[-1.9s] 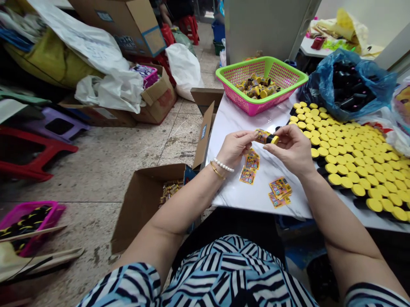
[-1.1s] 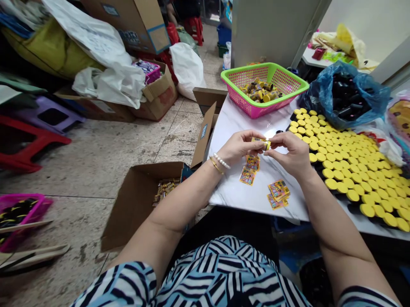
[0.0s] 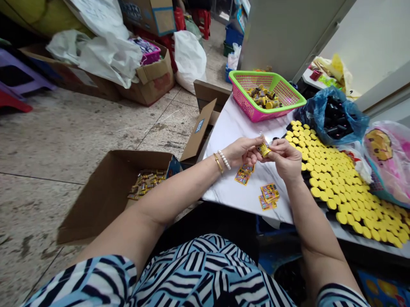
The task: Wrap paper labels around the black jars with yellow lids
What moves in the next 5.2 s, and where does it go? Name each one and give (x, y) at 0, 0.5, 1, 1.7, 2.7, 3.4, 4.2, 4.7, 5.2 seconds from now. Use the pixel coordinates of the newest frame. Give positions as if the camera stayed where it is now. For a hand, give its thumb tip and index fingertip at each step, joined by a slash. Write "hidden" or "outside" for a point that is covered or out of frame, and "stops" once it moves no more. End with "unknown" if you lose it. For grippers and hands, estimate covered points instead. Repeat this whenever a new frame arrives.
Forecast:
black jar with yellow lid: (264, 150) (276, 116) hidden hidden hidden hidden hidden hidden hidden
yellow printed label: (263, 148) (273, 113) hidden hidden hidden hidden hidden hidden hidden
black jar with yellow lid: (276, 145) (276, 145) (276, 145) (276, 145) (276, 145) (276, 145) (276, 145) (270, 153) (272, 139)
yellow printed label: hidden hidden hidden (256, 160) (270, 142) (269, 140) (262, 139) (257, 140) (261, 138)
left hand: (268, 136)/(264, 152) (258, 126)/(257, 139) (252, 144)/(247, 144) (258, 159)/(258, 159) (269, 140)/(263, 141) (265, 137)/(259, 137) (266, 139)/(257, 142) (261, 134)/(250, 138) (258, 134)/(254, 132)
right hand: (267, 154)/(270, 149) (276, 114)/(281, 116) (272, 122)/(277, 121) (267, 145)/(271, 146) (273, 136)/(267, 147) (268, 141)/(271, 134) (264, 150)/(268, 135) (270, 151)/(267, 147) (276, 138)/(275, 133)

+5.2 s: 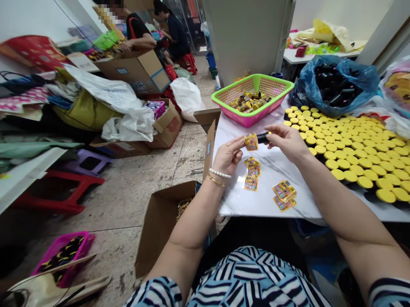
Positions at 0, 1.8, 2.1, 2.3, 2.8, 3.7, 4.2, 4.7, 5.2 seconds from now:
black jar with yellow lid: (263, 138) hidden (255, 158) (262, 150) (259, 151) (259, 155) (254, 148) (255, 141) (258, 144)

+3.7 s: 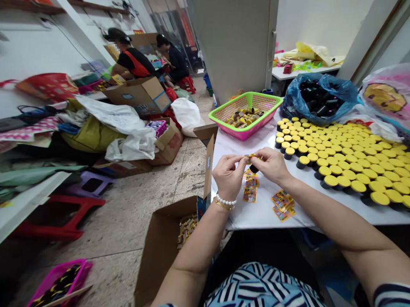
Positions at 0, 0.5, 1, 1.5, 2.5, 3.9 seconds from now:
black jar with yellow lid: (254, 167) (249, 161) (250, 155) (253, 158) (249, 158) (243, 158)
yellow printed label: (250, 157) (242, 154) (242, 158) (245, 157) (243, 159) (239, 157)
right hand: (252, 158)/(251, 161) (251, 160)/(246, 156) (253, 160)/(252, 150) (252, 159)/(251, 153) stops

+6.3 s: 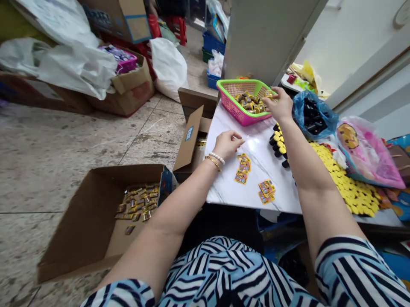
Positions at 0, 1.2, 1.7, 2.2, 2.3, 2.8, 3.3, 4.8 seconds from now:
yellow printed label: hidden (260, 152) (263, 153) (263, 152) (262, 152) (265, 152) (264, 152) (268, 151)
left hand: (244, 140)/(241, 140) (261, 152)/(254, 149) (262, 146)/(254, 147) (263, 141)/(258, 150) (263, 142)/(258, 150) (266, 147)/(257, 152) (265, 145)/(257, 149) (266, 152)/(262, 150)
right hand: (262, 94)/(266, 90) (262, 149)/(261, 146) (264, 149)/(264, 158) (267, 147)/(261, 158) (266, 148)/(260, 158) (267, 148)/(263, 157) (264, 149)/(264, 155) (263, 152)/(263, 153)

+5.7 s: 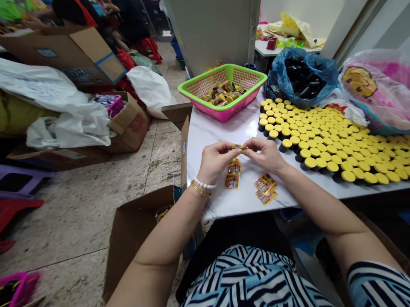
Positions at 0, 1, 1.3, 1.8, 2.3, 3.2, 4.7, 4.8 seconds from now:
black jar with yellow lid: (286, 144) (251, 143) (232, 135) (237, 139) (239, 140) (227, 145) (236, 150) (236, 150)
yellow printed label: (240, 148) (235, 140) (230, 137) (234, 140) (234, 141) (228, 143) (234, 149) (234, 149)
left hand: (244, 150)/(238, 150) (230, 142)/(231, 141) (226, 139)/(226, 139) (227, 137)/(227, 139) (228, 136)/(229, 142) (230, 149)/(230, 143) (229, 140)/(234, 145) (227, 140)/(235, 144)
right hand: (242, 150)/(245, 150) (251, 151)/(249, 137) (234, 142)/(236, 130) (234, 141)/(242, 136) (234, 146)/(242, 137) (234, 152)/(227, 138) (234, 155)/(232, 141) (236, 156)/(236, 145)

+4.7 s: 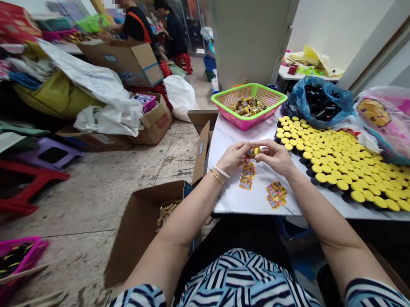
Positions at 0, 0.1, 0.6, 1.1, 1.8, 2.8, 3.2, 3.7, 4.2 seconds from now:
black jar with yellow lid: (254, 153) (255, 153) (258, 151) (259, 153) (252, 147) (249, 106) stops
yellow printed label: (251, 153) (252, 152) (257, 148) (256, 149) (251, 146) (247, 108) stops
yellow printed label: hidden hidden hidden hidden hidden (249, 165) (256, 158) (254, 153) (259, 148)
left hand: (254, 142)/(254, 148) (252, 142)/(256, 147) (253, 142)/(255, 152) (255, 140)/(252, 153) (244, 133)/(245, 155) (248, 167)/(248, 165) (252, 156)/(253, 156) (258, 150)/(253, 151) (253, 141)/(253, 151)
right hand: (254, 156)/(253, 144) (257, 157)/(257, 148) (259, 155)/(261, 150) (255, 153)/(254, 147) (245, 148)/(246, 141) (268, 118)/(271, 118) (262, 146)/(264, 153) (253, 156)/(254, 150) (261, 144)/(259, 151)

